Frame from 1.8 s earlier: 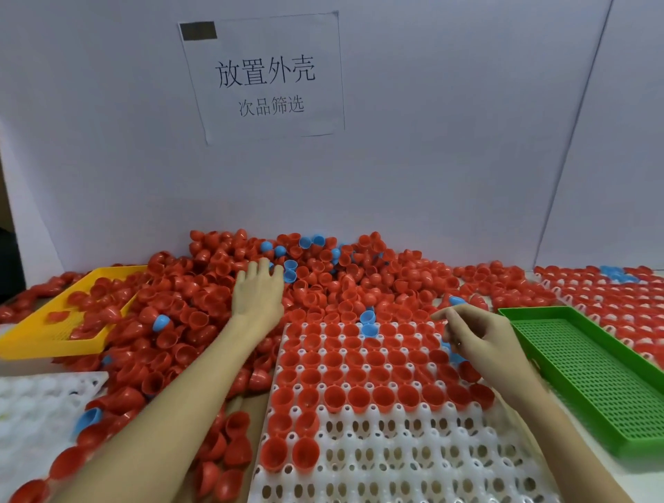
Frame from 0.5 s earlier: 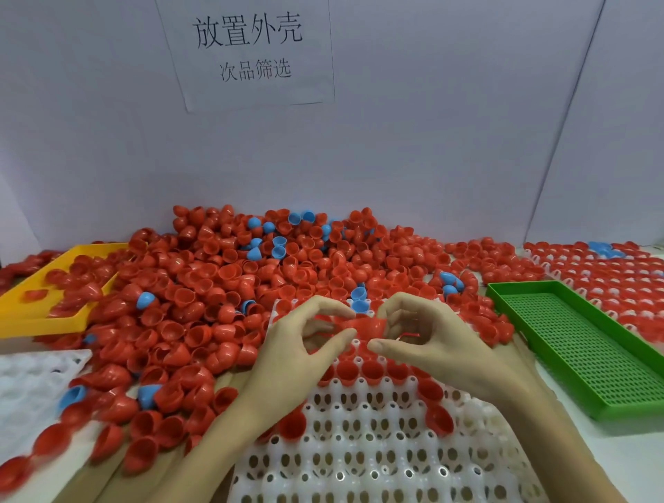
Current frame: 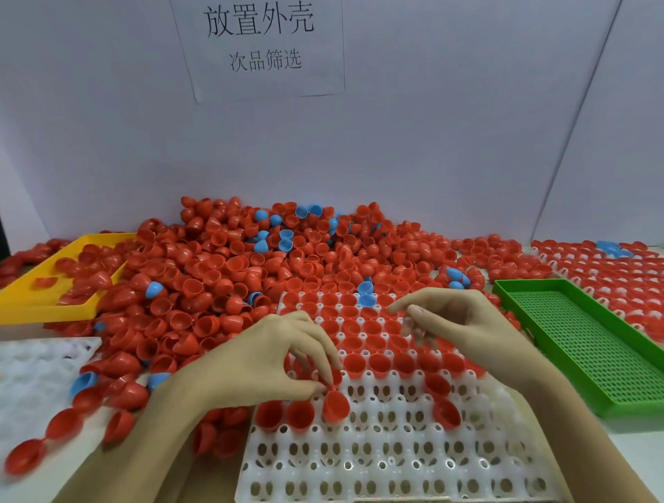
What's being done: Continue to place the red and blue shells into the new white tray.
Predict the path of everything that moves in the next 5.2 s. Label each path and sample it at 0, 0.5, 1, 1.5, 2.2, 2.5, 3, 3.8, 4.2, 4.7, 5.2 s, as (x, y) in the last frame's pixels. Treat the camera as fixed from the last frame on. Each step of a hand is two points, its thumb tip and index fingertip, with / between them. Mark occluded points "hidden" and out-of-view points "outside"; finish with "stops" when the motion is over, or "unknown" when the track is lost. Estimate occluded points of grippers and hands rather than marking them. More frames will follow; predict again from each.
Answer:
red hinged shell: (349, 362) (330, 407) (328, 402) stops
red hinged shell: (443, 401) (445, 404) (381, 390) (361, 405) (356, 401) stops
red hinged shell: hidden hidden hidden hidden hidden (312, 272) (355, 307) (387, 312) (372, 317) (371, 347) (390, 404)
red hinged shell: hidden hidden hidden hidden hidden hidden (347, 291) (239, 270) hidden hidden hidden

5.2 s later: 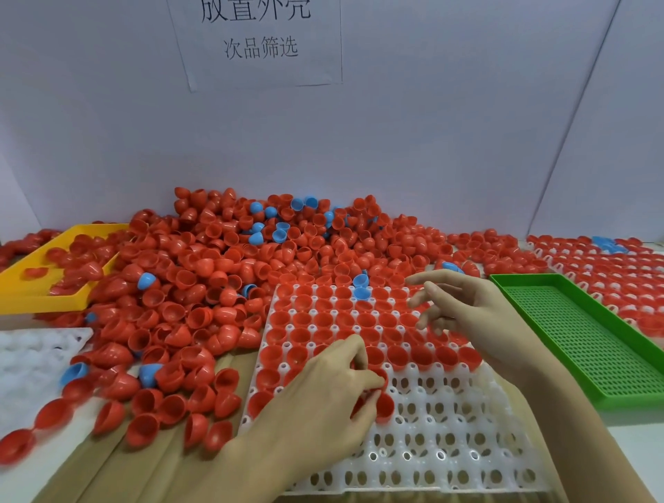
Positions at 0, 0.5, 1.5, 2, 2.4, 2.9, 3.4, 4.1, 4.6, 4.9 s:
red hinged shell: hidden hidden (346, 260) (324, 289) (311, 289) (300, 292) (373, 314) (403, 394) stops
red hinged shell: hidden hidden hidden (316, 354) (316, 354) (316, 354) (316, 354) (317, 338) (326, 315) (330, 308)
left hand: (387, 386)/(397, 377) (276, 305)/(267, 292) (248, 289)/(248, 304) (325, 305)/(318, 269) (300, 280)/(320, 301) (280, 263)/(305, 318) (272, 264)/(296, 320) (324, 349)/(329, 327) (319, 302)/(329, 303) (312, 283)/(336, 293)
right hand: (427, 286)/(410, 284) (448, 279)/(429, 284) (351, 253)/(350, 252) (326, 293)/(317, 298) (341, 281)/(324, 295) (333, 294)/(310, 282) (381, 312)/(369, 309) (377, 314)/(376, 328) (364, 310)/(347, 279) (358, 310)/(354, 311)

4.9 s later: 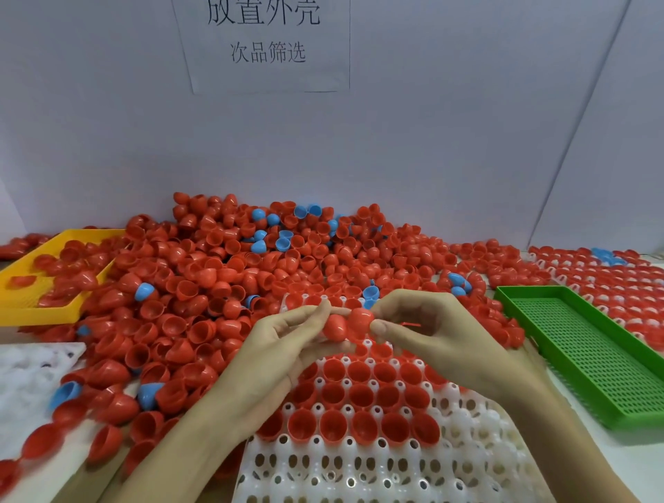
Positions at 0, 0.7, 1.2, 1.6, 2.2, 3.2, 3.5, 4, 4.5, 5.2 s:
red hinged shell: (348, 326) (359, 323) (350, 328) (394, 338) (453, 420) stops
red hinged shell: hidden hidden hidden hidden hidden hidden (411, 283) (402, 282) (370, 328) (344, 337)
left hand: (328, 299)/(352, 308) (345, 317)/(352, 310) (348, 321)/(339, 306) (331, 309)/(337, 312) (303, 297)/(318, 324) (309, 302)/(316, 328) (308, 302)/(313, 329) (328, 325)/(329, 332) (371, 340)/(371, 320) (331, 323)/(349, 321)
right hand: (376, 327)/(371, 328) (372, 325)/(358, 308) (370, 327)/(362, 318) (401, 338)/(394, 337) (445, 420)/(440, 409) (425, 277)/(401, 269) (420, 280)/(404, 274) (416, 278)/(405, 262) (389, 323)/(370, 312) (442, 280)/(441, 256)

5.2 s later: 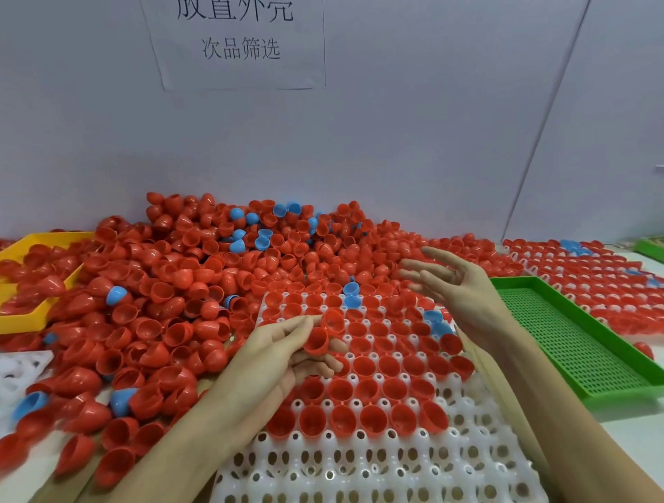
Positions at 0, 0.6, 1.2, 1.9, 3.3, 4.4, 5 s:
red hinged shell: (324, 333) (327, 336) (334, 333) (329, 331) (457, 410) stops
left hand: (310, 319)/(329, 317) (317, 321)/(341, 324) (318, 314)/(335, 324) (316, 309)/(336, 320) (312, 339)/(301, 310) (304, 319)/(297, 319) (340, 345)/(348, 328)
right hand: (420, 273)/(419, 249) (406, 289)/(410, 274) (422, 284)/(404, 278) (371, 331)/(343, 323) (447, 410)/(442, 405) (455, 296)/(442, 290) (425, 280)/(416, 265)

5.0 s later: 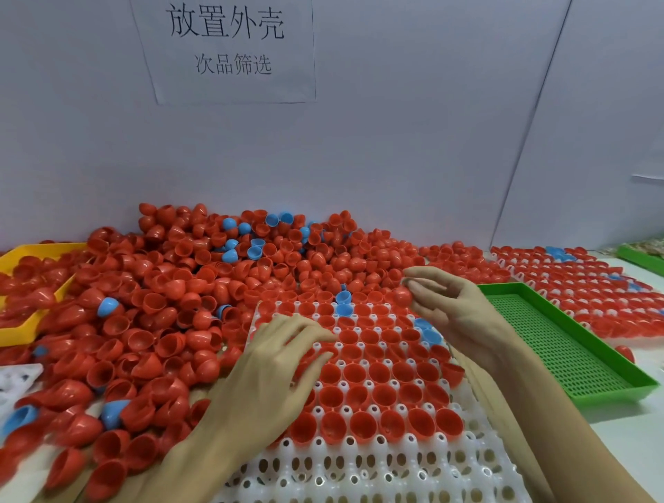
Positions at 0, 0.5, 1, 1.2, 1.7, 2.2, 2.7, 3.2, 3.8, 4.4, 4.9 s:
red hinged shell: hidden hidden hidden hidden (268, 282) (284, 301) hidden hidden hidden hidden hidden
red hinged shell: hidden hidden hidden hidden hidden hidden hidden hidden (288, 249) (332, 307) (385, 326)
left hand: (330, 354)/(338, 337) (311, 319)/(310, 314) (222, 302)/(231, 292) (240, 282)/(247, 273) (268, 280)/(278, 273) (274, 297)/(290, 282) (223, 253)/(230, 241) (296, 274)/(312, 249) (290, 261)/(280, 249) (325, 289)/(345, 332) (319, 304)/(340, 345)
right hand: (413, 288)/(404, 273) (372, 313)/(360, 310) (391, 306)/(375, 300) (388, 308)/(375, 303) (389, 301)/(377, 295) (360, 319)/(345, 301) (375, 308)/(360, 305) (381, 308)/(364, 308) (384, 305)/(369, 307) (368, 322)/(352, 281) (384, 319)/(374, 311)

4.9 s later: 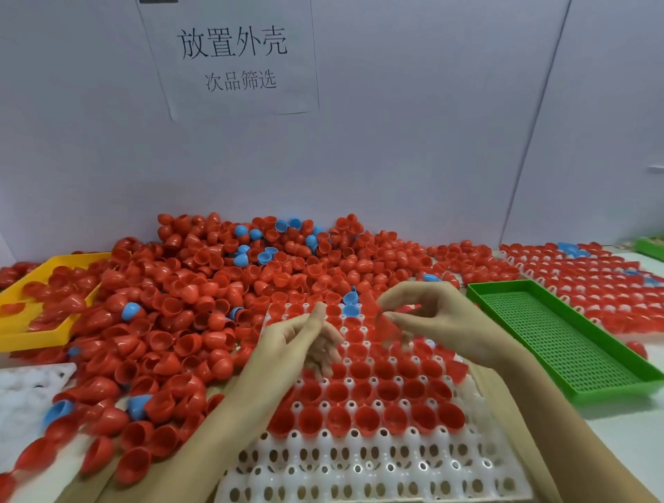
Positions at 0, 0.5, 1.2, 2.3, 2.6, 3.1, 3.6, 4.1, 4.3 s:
red hinged shell: (387, 324) (479, 398) (473, 395) hidden hidden hidden hidden hidden hidden
red hinged shell: hidden hidden hidden (342, 307) (346, 341) (283, 426) (241, 478) (233, 482) (241, 482)
left hand: (322, 303)/(344, 342) (252, 295)/(276, 319) (261, 309)/(258, 326) (332, 337)/(324, 309) (326, 344)/(326, 336) (274, 300)/(283, 306) (261, 306)/(262, 321) (270, 309)/(268, 327) (269, 310)/(266, 328)
right hand: (387, 317)/(377, 309) (475, 390)/(475, 395) (425, 301)/(431, 319) (343, 323)/(326, 313) (349, 328)/(326, 323) (286, 420)/(284, 410) (230, 486)/(241, 455) (233, 471)/(229, 456) (227, 494)/(215, 480)

